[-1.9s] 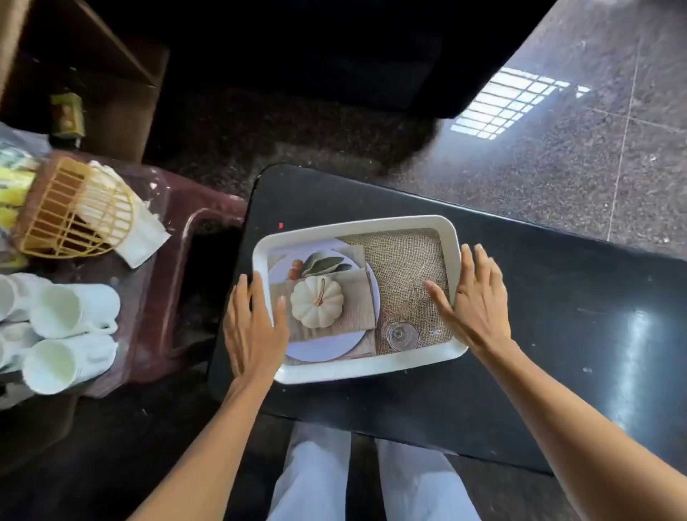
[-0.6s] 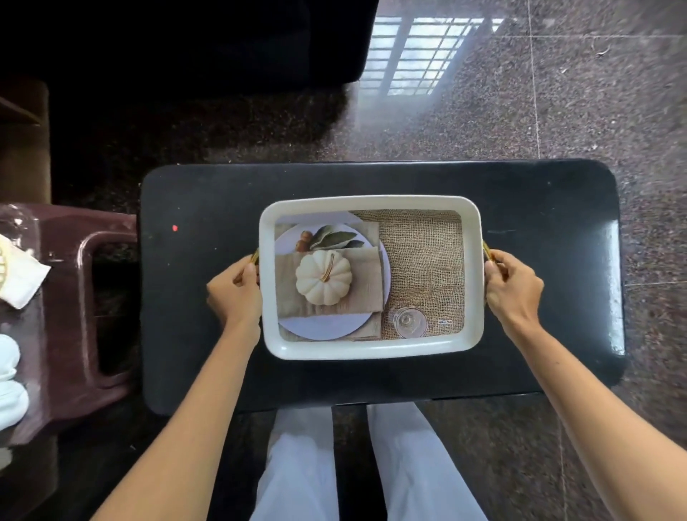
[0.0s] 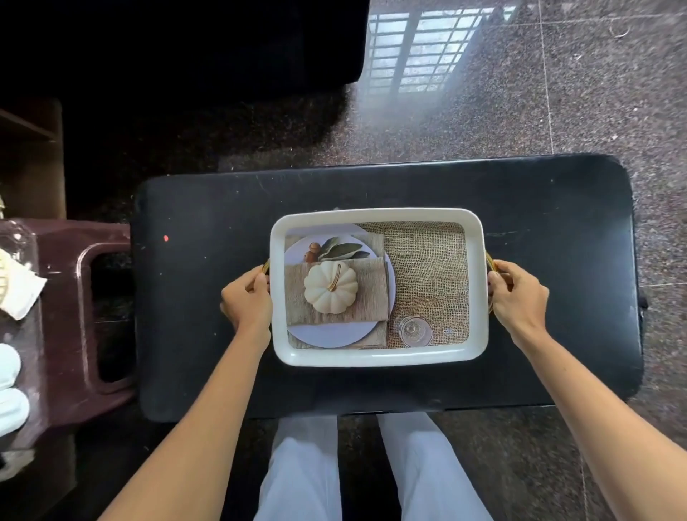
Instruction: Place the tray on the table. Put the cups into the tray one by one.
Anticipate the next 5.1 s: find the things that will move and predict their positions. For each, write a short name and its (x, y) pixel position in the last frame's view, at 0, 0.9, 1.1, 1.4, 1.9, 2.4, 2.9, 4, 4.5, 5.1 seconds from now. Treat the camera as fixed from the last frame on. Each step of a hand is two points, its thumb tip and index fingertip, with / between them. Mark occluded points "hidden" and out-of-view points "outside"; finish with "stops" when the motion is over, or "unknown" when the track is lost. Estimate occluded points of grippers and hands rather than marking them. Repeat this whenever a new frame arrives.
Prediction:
white mug: (11, 410) (11, 410) (11, 410) (11, 410) (11, 410) (9, 411) (64, 408) (304, 335) stops
left hand: (260, 280)/(262, 268) (201, 340)/(200, 319) (156, 401)/(152, 381) (29, 492)/(23, 471) outside outside outside/(25, 428) (272, 338)/(283, 336) (267, 337)/(280, 338) outside
right hand: (495, 273)/(487, 264) (395, 286)/(407, 259) (309, 310)/(325, 271) (175, 354)/(168, 324) (1, 416)/outside (4, 413)/outside (73, 407)/(60, 408) (331, 346)/(324, 335) (332, 352)/(326, 338) (133, 367)/(118, 359)

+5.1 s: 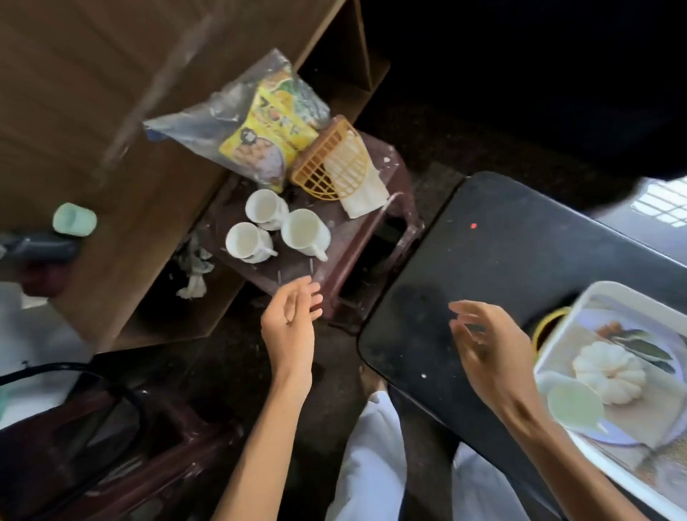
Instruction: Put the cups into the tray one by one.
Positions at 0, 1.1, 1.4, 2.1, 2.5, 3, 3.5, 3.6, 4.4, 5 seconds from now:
white mug: (306, 232) (307, 231) (308, 232) (516, 351) (683, 452) (666, 458) (637, 452) (632, 452) (645, 454) (645, 454)
left hand: (302, 290)/(312, 279) (272, 214)/(286, 211) (268, 217)/(283, 212) (496, 328)/(503, 319) (660, 428)/(677, 419) (650, 434)/(660, 427) (610, 406)/(632, 410) (603, 404)/(627, 408) (500, 355)/(519, 347) (225, 276)/(234, 265)
right hand: (457, 326)/(450, 311) (319, 254)/(322, 259) (324, 259)/(325, 258) (543, 383)/(544, 373) outside outside (677, 492)/(685, 477) (671, 493)/(681, 476) (676, 474)/(686, 453) (415, 304)/(409, 295)

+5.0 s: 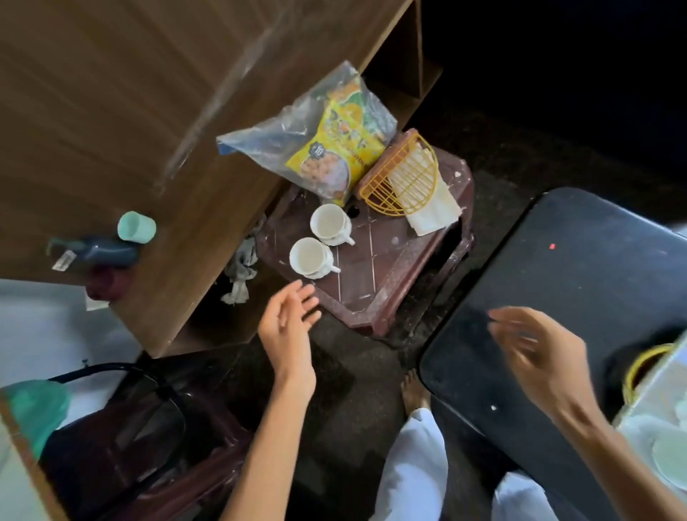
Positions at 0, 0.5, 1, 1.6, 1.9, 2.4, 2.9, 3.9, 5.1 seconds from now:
small white cup: (311, 258) (311, 258) (323, 263) (497, 314) (669, 375) outside outside outside outside
left hand: (292, 294)/(300, 283) (280, 256)/(288, 245) (292, 259)/(302, 251) (465, 303)/(478, 296) (640, 359)/(649, 355) outside (684, 391)/outside (423, 319)/(436, 313) (306, 213)/(328, 213)
right hand: (496, 334)/(490, 323) (341, 277)/(344, 265) (341, 272)/(341, 271) (536, 334)/(531, 327) outside outside outside (600, 364)/(595, 346) (359, 243)/(359, 243)

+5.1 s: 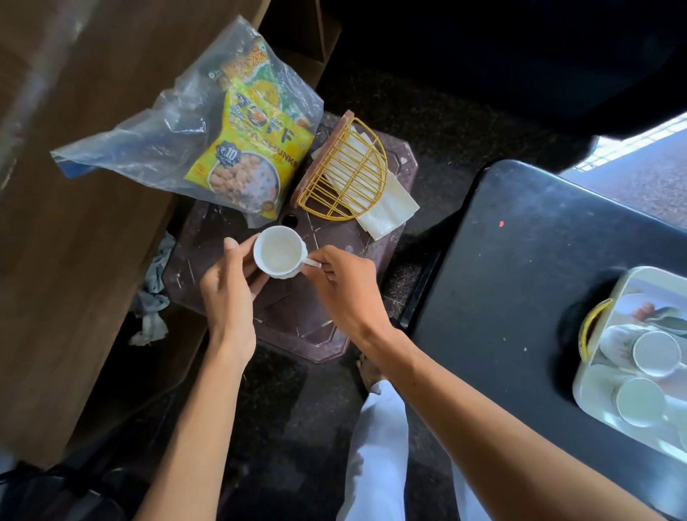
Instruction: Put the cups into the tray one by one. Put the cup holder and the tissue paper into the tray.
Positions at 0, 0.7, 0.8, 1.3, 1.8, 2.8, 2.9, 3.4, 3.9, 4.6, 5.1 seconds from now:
small white cup: (280, 251) (553, 312) (612, 323) outside outside outside stops
gold wire holder with wooden base: (340, 169) (340, 169) (340, 169) (340, 169) (340, 169) (340, 169) (340, 169) (340, 169) (340, 169) (336, 171) (329, 154)
left hand: (228, 241)/(259, 234) (541, 304)/(548, 295) (610, 315)/(620, 305) outside outside (596, 340)/(618, 336) (560, 334)/(581, 329) (357, 323)/(373, 309) (152, 159)/(151, 170) (269, 206)/(265, 196) (332, 192)/(313, 155)
right hand: (307, 266)/(307, 264) (604, 342)/(599, 331) (662, 356)/(662, 346) outside outside unknown

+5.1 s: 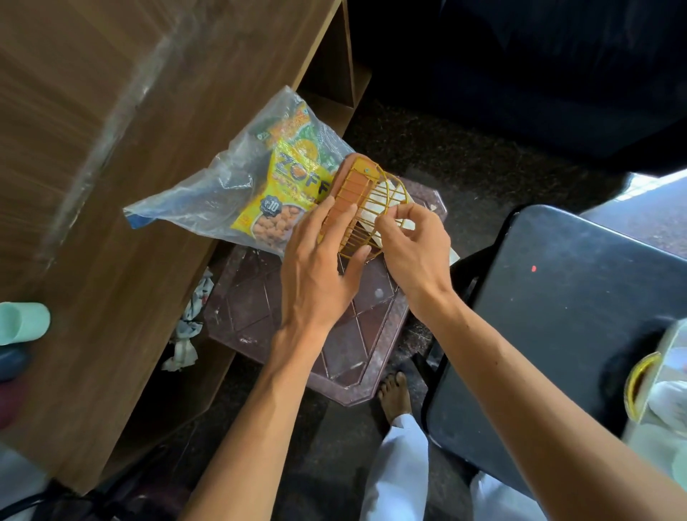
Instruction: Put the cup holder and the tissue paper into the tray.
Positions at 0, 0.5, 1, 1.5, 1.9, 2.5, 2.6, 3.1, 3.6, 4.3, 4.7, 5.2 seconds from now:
gold wire holder with wooden base: (363, 204) (415, 248) outside outside outside outside stops
white folded tissue paper: (395, 209) (395, 209) (395, 209) (395, 209) (395, 209) (395, 209) (395, 209) (395, 209) (401, 234) (401, 250) (426, 264) (670, 424)
left hand: (366, 243)/(349, 208) (399, 268)/(392, 242) outside outside outside outside outside (346, 239)/(341, 223) (339, 234)/(341, 221) (377, 242)/(366, 234) (415, 253)/(418, 251) outside/(683, 379)
right hand: (383, 216)/(377, 224) (428, 258)/(453, 230) outside outside outside outside outside (541, 273)/(541, 259) (430, 256)/(440, 248) (432, 264)/(433, 263) (470, 292)/(489, 273) outside

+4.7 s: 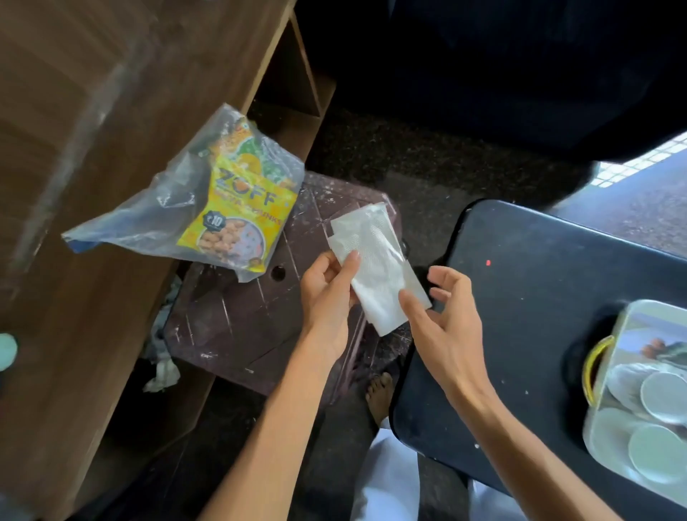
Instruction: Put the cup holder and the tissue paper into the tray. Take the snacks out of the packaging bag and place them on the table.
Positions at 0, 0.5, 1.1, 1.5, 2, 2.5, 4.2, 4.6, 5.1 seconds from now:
white folded tissue paper: (376, 266) (608, 405) outside outside outside outside outside outside hidden
clear zip bag of snack packets: (215, 201) (215, 201) (215, 201) (215, 201) (215, 201) (215, 201) outside outside outside
left hand: (357, 256)/(361, 254) (632, 375)/(609, 360) outside outside outside (249, 277)/(270, 264) unknown
right hand: (408, 291)/(428, 271) outside outside outside outside (611, 315)/(605, 283) unknown

